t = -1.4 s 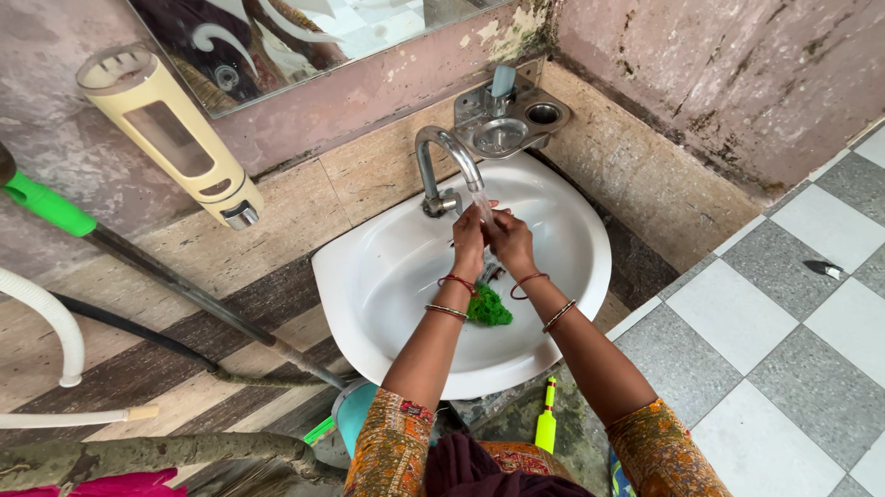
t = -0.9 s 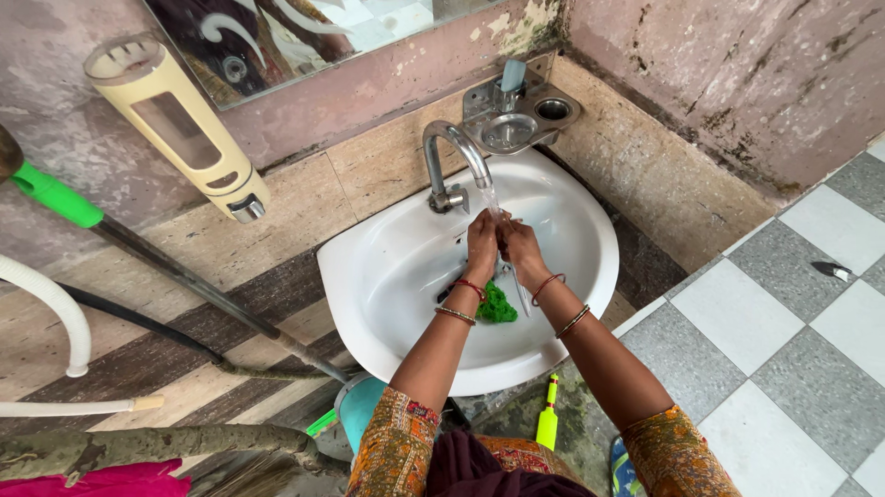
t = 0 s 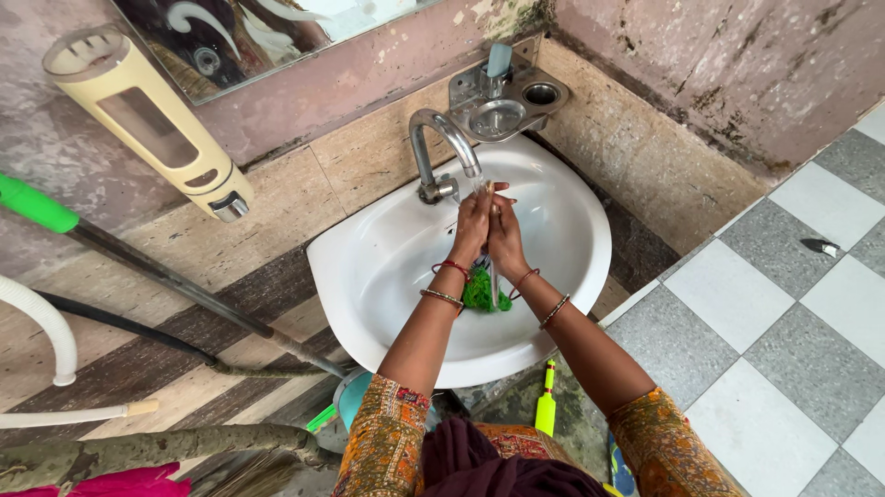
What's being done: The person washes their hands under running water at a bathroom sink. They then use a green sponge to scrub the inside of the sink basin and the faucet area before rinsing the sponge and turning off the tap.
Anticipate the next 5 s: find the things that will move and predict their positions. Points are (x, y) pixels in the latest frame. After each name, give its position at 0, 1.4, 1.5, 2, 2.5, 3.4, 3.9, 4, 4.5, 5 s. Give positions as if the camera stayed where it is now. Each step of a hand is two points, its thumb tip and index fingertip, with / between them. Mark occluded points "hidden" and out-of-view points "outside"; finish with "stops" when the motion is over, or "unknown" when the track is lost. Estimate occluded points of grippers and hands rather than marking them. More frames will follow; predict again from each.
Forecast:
white and blue toothbrush: (494, 276) (506, 264) (521, 266) (542, 202) (511, 256) (517, 176) (543, 36) (540, 34) (535, 57) (528, 76)
left hand: (488, 188)/(506, 194) (483, 188)/(485, 216) (488, 186)/(493, 212) (510, 207)/(515, 207) (502, 234)/(509, 234) (497, 226)/(504, 237) (490, 236)/(495, 242) (482, 236)/(488, 244) (490, 236)/(492, 240) (488, 248)/(488, 243)
right hand: (494, 210)/(487, 203) (485, 231)/(478, 222) (496, 227)/(494, 220) (541, 142)/(531, 134) (523, 264)/(519, 254) (532, 146)/(523, 138) (552, 7)/outside (550, 2)/outside (544, 39)/(541, 17) (518, 252)/(506, 238)

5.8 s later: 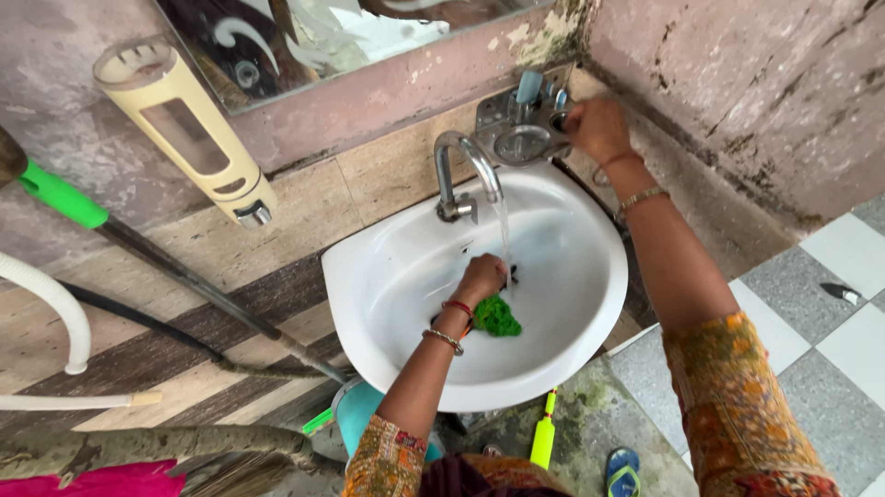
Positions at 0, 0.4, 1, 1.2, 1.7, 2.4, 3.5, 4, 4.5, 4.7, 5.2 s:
gray and blue toothbrush: hidden hidden hidden hidden hidden (521, 277) (530, 296) (521, 285) (524, 235) (542, 212) (580, 74)
left hand: (501, 274)/(504, 274) (499, 273)/(504, 272) (505, 266)/(508, 263) (503, 266)/(507, 264) (503, 274)/(501, 273) (503, 277)/(506, 277) (525, 269)/(523, 262) (522, 262)/(528, 264) (532, 256)/(527, 268) (529, 268)/(524, 270) (527, 293)/(519, 286)
right hand: (574, 128)/(569, 125) (568, 83)/(570, 79) (559, 90)/(567, 90) (567, 99)/(577, 95) (530, 283)/(519, 267) (526, 286)/(528, 283) (509, 236)/(510, 234) (508, 236)/(507, 239) (528, 208)/(523, 197) (556, 173)/(552, 163) (585, 34)/(589, 23)

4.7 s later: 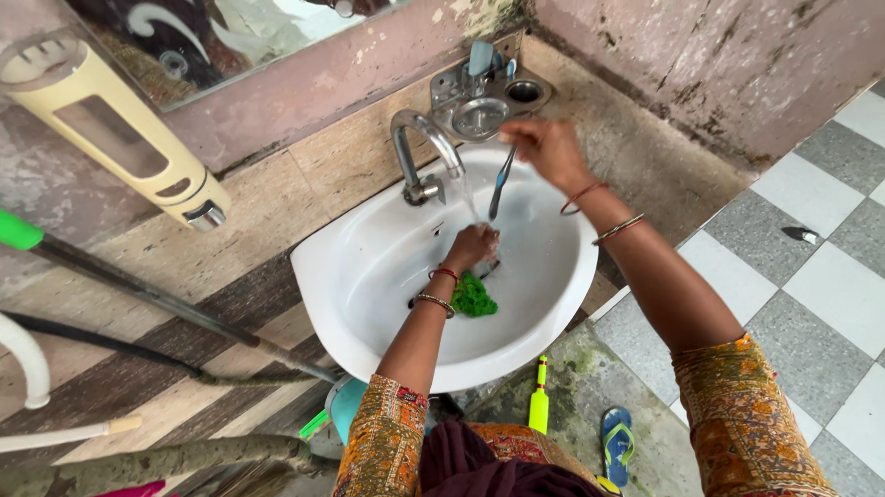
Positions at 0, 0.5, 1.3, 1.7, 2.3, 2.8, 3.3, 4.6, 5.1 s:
gray and blue toothbrush: (501, 181) (525, 32) (522, 42) stops
orange and black toothbrush: hidden hidden (489, 256) (490, 247) (483, 253) (465, 271) (474, 271) (530, 183) (540, 36)
left hand: (497, 241)/(492, 243) (497, 266)/(490, 260) (495, 256)/(492, 245) (493, 232)/(494, 220) (493, 223)/(487, 212) (472, 224)/(480, 230) (477, 224)/(488, 234) (474, 254)/(474, 253) (474, 255)/(470, 258)
right hand: (511, 139)/(506, 128) outside (552, 147)/(546, 134) (608, 266)/(568, 233) (491, 238)/(491, 198) (472, 207)/(469, 201) (472, 201)/(468, 199) (541, 145)/(536, 125) outside

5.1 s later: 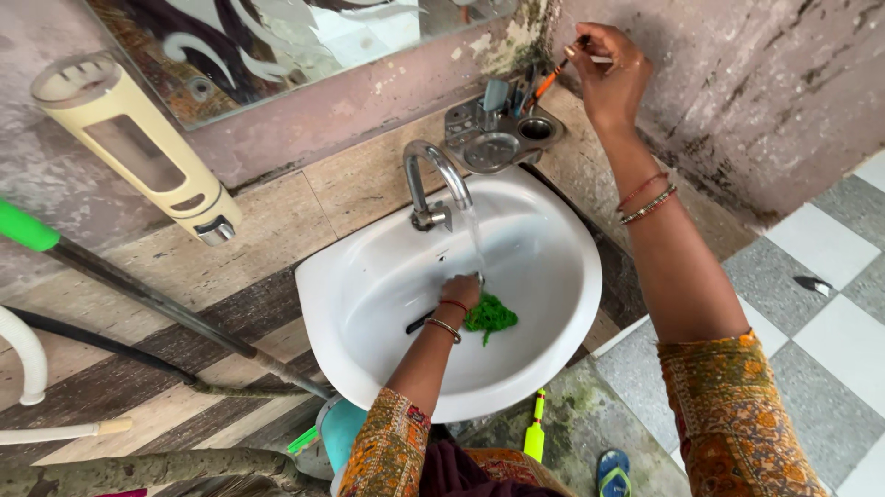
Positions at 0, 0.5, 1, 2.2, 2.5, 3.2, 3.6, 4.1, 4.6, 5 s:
orange and black toothbrush: (548, 81) (514, 100) (520, 96) stops
beige toothbrush with black bristles: hidden (464, 296) (477, 276) (478, 106) (470, 116) (479, 110) stops
purple and green toothbrush: hidden hidden hidden hidden (460, 288) (468, 280) (467, 296) (485, 291) (486, 306) (500, 301)
left hand: (476, 282)/(472, 284) (480, 283)/(469, 281) (498, 252)/(496, 252) (477, 289)/(469, 282) (464, 298)/(452, 292) (458, 293)/(452, 287) (470, 292)/(468, 282) (483, 267)/(477, 241) (489, 249)/(494, 242) (470, 235)/(475, 245)
right hand: (571, 50)/(579, 26) (519, 78)/(512, 59) (518, 224)/(513, 215) (477, 101)/(483, 101) (477, 119)/(492, 107) (476, 277)/(482, 275) (476, 265)/(481, 244) (484, 268)/(488, 236) (491, 264)/(483, 258) (485, 262)/(489, 256)

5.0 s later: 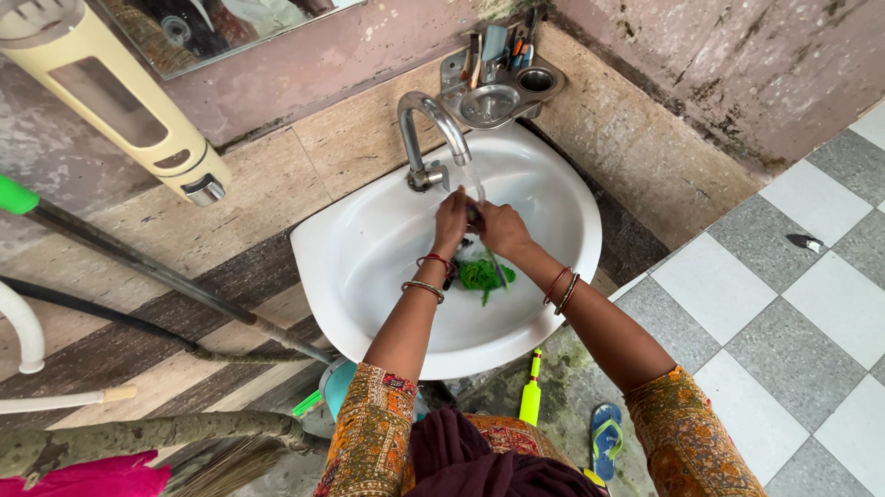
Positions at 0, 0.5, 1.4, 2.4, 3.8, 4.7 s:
purple and green toothbrush: (495, 262) (492, 196) (473, 38) (437, 83) stops
black razor: (451, 273) (467, 235) (490, 230) (493, 220) hidden hidden
left hand: (464, 196)/(469, 206) (466, 239)/(460, 235) (482, 231)/(487, 227) (493, 214)/(491, 211) (447, 182)/(455, 178) (496, 108)/(507, 108)
right hand: (480, 222)/(484, 217) (492, 183)/(482, 169) (483, 20)/(490, 8) (494, 207)/(492, 192) (497, 184)/(481, 178) (542, 92)/(531, 94)

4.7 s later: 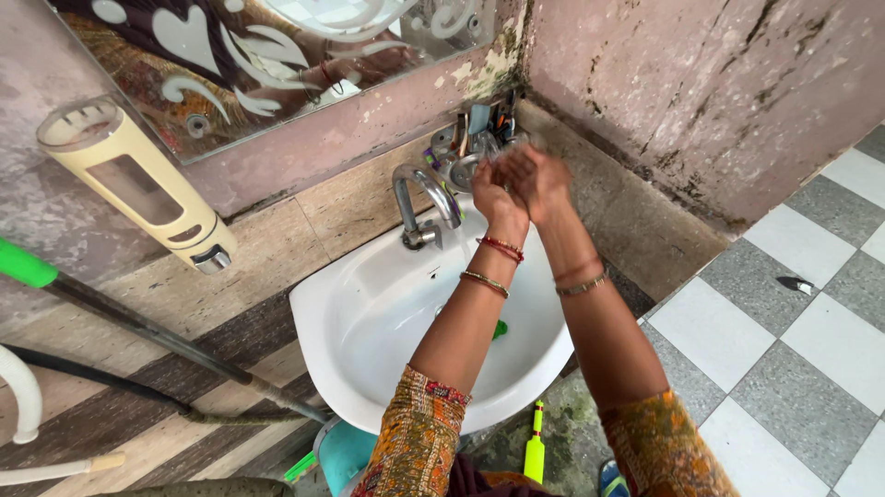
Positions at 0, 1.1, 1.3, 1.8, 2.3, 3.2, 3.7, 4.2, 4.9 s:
green scrubbing sponge: (499, 330) (499, 330) (499, 330) (499, 330) (499, 330) (499, 330) (473, 335) (473, 202) (456, 194)
left hand: (489, 168)/(499, 168) (451, 258)/(461, 248) (477, 226)/(482, 221) (462, 244)/(472, 239) (458, 253)/(465, 251) (468, 252)/(469, 256) (480, 254)/(483, 251) (471, 267)/(476, 264) (479, 270)/(485, 269)
right hand: (531, 153)/(521, 155) (498, 251)/(482, 246) (512, 229)/(498, 221) (480, 212)/(478, 208) (487, 246)/(476, 247) (463, 226)/(468, 199) (470, 337)/(469, 331) (483, 229)/(455, 215) (463, 222)/(456, 210)

